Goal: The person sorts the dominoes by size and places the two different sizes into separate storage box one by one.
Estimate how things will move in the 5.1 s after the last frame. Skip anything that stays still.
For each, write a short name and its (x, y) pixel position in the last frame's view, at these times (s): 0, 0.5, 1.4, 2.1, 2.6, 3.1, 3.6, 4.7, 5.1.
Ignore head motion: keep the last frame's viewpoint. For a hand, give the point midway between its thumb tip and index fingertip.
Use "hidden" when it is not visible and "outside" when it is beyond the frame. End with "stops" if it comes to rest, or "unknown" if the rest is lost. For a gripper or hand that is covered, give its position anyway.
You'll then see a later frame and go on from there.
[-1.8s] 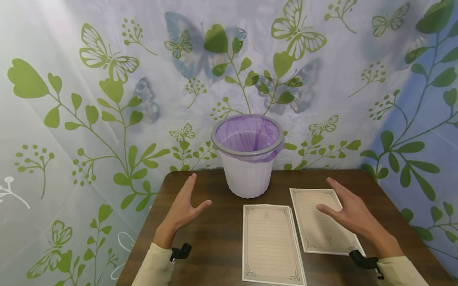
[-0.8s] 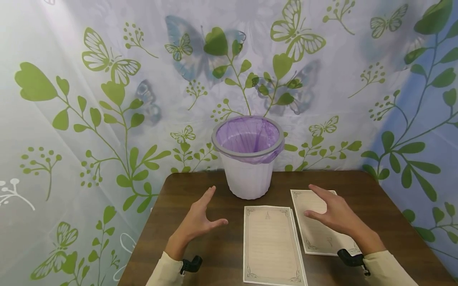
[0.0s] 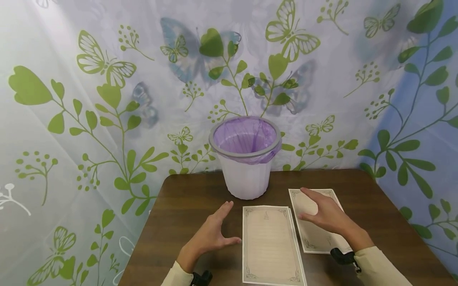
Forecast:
cream paper sheet with ornate border: (271, 245) (271, 245) (271, 245) (271, 245) (271, 244) (272, 244) (271, 242) (265, 235) (263, 227)
left hand: (240, 222) (249, 234) (256, 250) (256, 257) (256, 258) (256, 259) (255, 259) (248, 245) (238, 234)
right hand: (304, 203) (300, 206) (289, 210) (284, 214) (285, 216) (284, 214) (285, 210) (289, 205) (293, 199)

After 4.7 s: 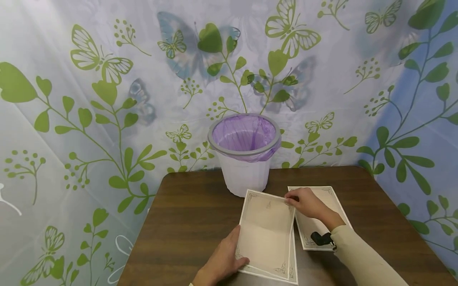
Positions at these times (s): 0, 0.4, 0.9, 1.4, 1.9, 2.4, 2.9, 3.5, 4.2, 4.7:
cream paper sheet with ornate border: (266, 234) (263, 226) (261, 215) (258, 210) (257, 206) (253, 202) (249, 203) (246, 197) (245, 202) (248, 204)
left hand: (248, 243) (237, 233) (235, 228) (226, 214) (226, 206) (231, 202) (237, 198) (244, 200) (239, 199) (238, 199)
right hand: (288, 203) (293, 197) (296, 192) (298, 202) (298, 203) (286, 207) (273, 210) (252, 213) (257, 208) (270, 197)

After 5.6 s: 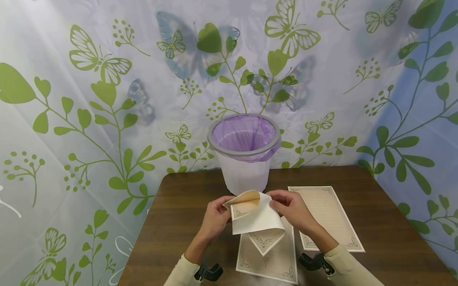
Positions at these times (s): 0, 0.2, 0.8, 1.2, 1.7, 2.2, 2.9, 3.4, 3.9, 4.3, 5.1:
left hand: (242, 205) (242, 207) (243, 206) (244, 210) (242, 208) (251, 217) (248, 212) stops
right hand: (271, 200) (271, 202) (273, 201) (271, 199) (268, 205) (267, 210) (265, 205) (265, 205) unknown

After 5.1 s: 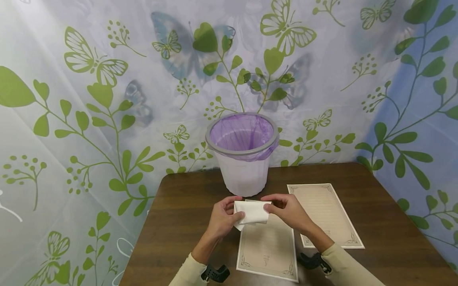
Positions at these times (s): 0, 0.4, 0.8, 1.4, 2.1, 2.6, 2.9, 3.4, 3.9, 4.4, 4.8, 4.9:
left hand: (247, 208) (249, 208) (248, 207) (247, 208) (249, 204) (251, 203) (250, 202) (248, 201) (250, 200) (258, 205) (260, 209) (260, 209)
right hand: (267, 204) (266, 205) (264, 205) (264, 205) (262, 205) (259, 208) (257, 212) (259, 205) (261, 202) (264, 203) stops

